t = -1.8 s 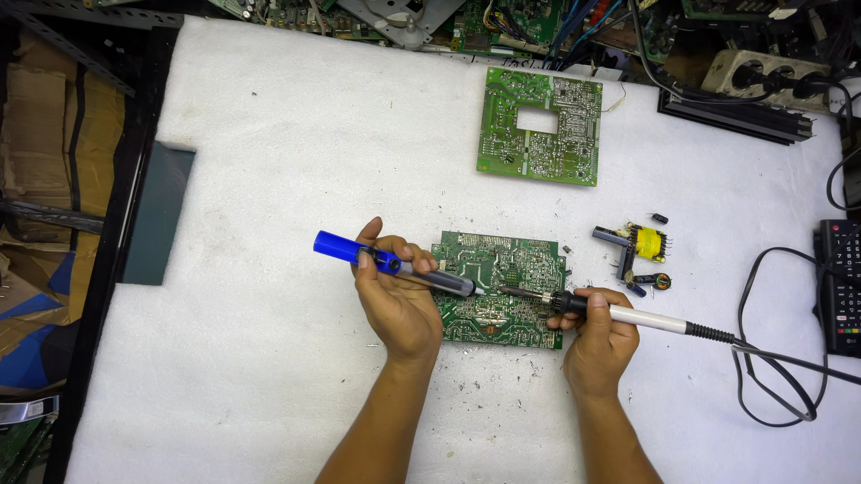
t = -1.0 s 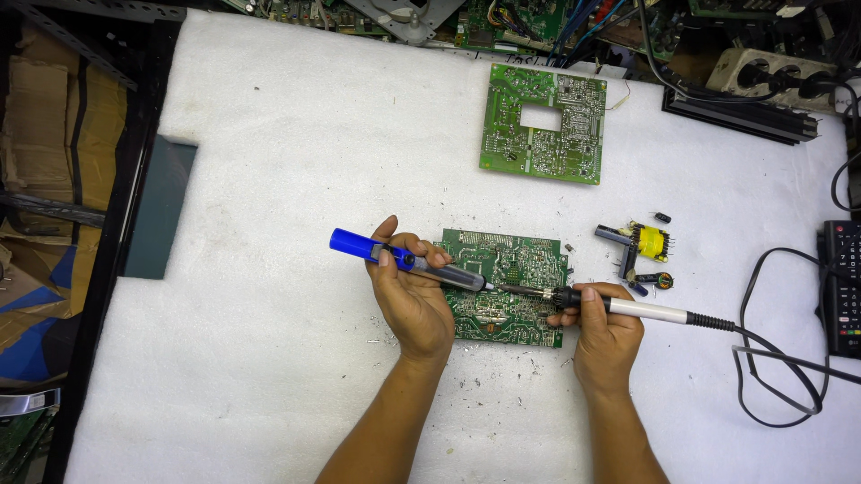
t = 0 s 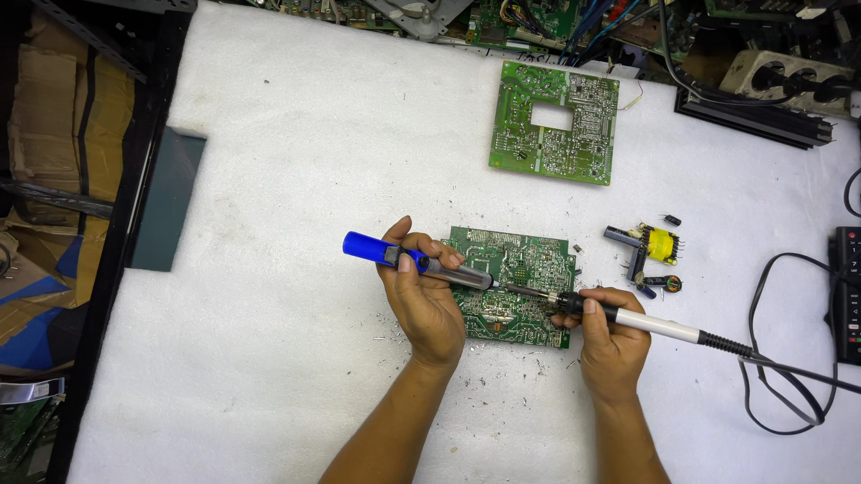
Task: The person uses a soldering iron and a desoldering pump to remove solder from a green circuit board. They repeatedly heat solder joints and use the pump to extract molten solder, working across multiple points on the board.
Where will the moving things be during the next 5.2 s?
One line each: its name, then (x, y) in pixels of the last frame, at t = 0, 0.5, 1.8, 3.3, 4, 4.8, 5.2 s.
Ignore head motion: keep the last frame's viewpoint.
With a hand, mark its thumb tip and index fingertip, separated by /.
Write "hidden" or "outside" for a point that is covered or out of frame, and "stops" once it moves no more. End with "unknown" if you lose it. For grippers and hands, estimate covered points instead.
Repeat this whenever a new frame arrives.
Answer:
blue and grey desoldering pump: (418, 263) (420, 264) (334, 275) (416, 258) (428, 262) (321, 278) (317, 262)
left hand: (405, 259)/(407, 226) (408, 260)/(410, 228) (245, 271)/(348, 278) (425, 249)/(399, 215) (441, 257)/(414, 222) (240, 278)/(335, 283) (292, 247)/(261, 213)
right hand: (590, 302)/(586, 298) (585, 305)/(584, 298) (609, 295)/(594, 295) (582, 302)/(577, 298) (594, 298)/(586, 295) (613, 293)/(599, 287) (613, 290)/(598, 290)

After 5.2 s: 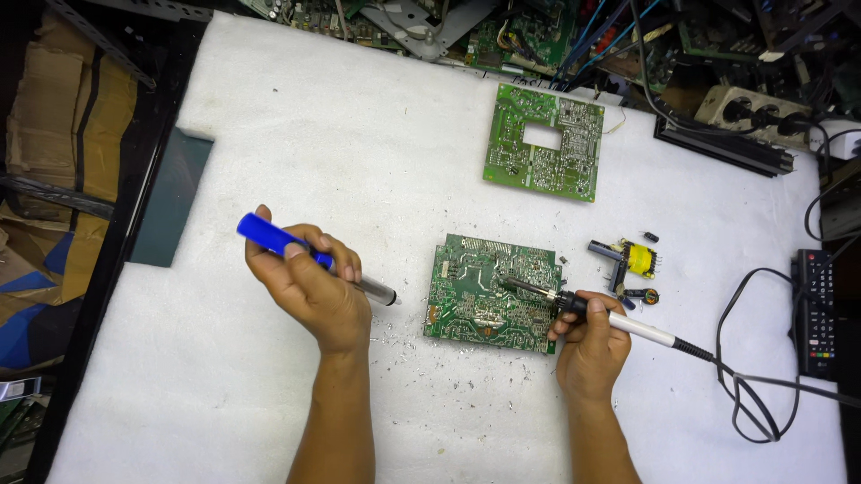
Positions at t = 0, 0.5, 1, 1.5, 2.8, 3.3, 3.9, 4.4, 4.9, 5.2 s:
blue and grey desoldering pump: (320, 261) (332, 241) (335, 239) (368, 245) (347, 243) (396, 251) (421, 266) (427, 263) (447, 240) (459, 237)
white and black soldering iron: (608, 319) (615, 327) (617, 329) (627, 321) (604, 325) (612, 322) (637, 318) (635, 312) stops
left hand: (298, 246)/(270, 212) (340, 228)/(306, 204) (340, 225)/(296, 200) (375, 235)/(332, 201) (355, 235)/(305, 211) (413, 249)/(382, 214) (430, 262)/(392, 223) (431, 258)/(395, 222) (453, 233)/(413, 200) (465, 229)/(430, 195)
right hand: (596, 300)/(583, 301) (596, 312)/(592, 298) (600, 313)/(600, 302) (614, 304)/(598, 311) (580, 307)/(586, 300) (591, 302)/(594, 297) (632, 298)/(612, 302) (624, 291)/(607, 293) stops

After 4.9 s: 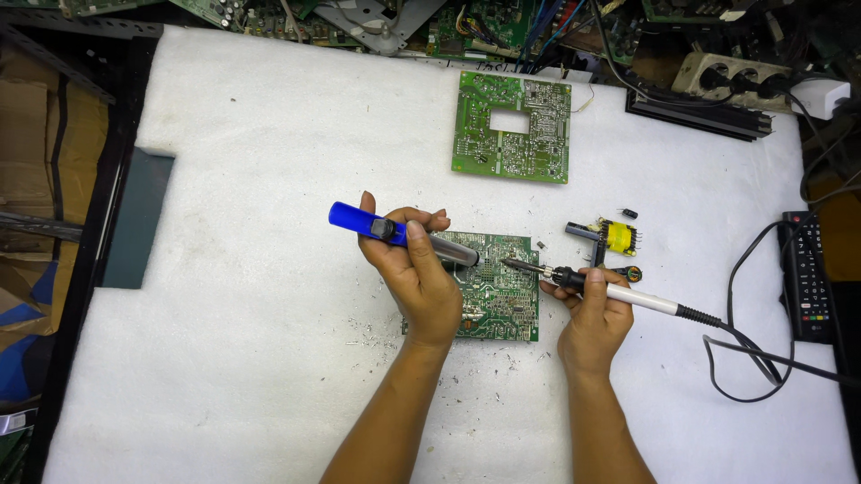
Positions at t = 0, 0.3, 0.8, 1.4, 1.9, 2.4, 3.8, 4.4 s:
blue and grey desoldering pump: (406, 237) (419, 232) (423, 229) stops
left hand: (410, 229)/(368, 199) (424, 224)/(386, 192) (430, 223)/(395, 192) (436, 225)/(399, 193) stops
right hand: (597, 269)/(582, 272) (596, 270)/(581, 272) (594, 271)/(580, 274) (588, 264)/(580, 267) (587, 267)/(583, 267) (580, 273)/(580, 269) (592, 266)/(580, 271) (590, 267)/(579, 272)

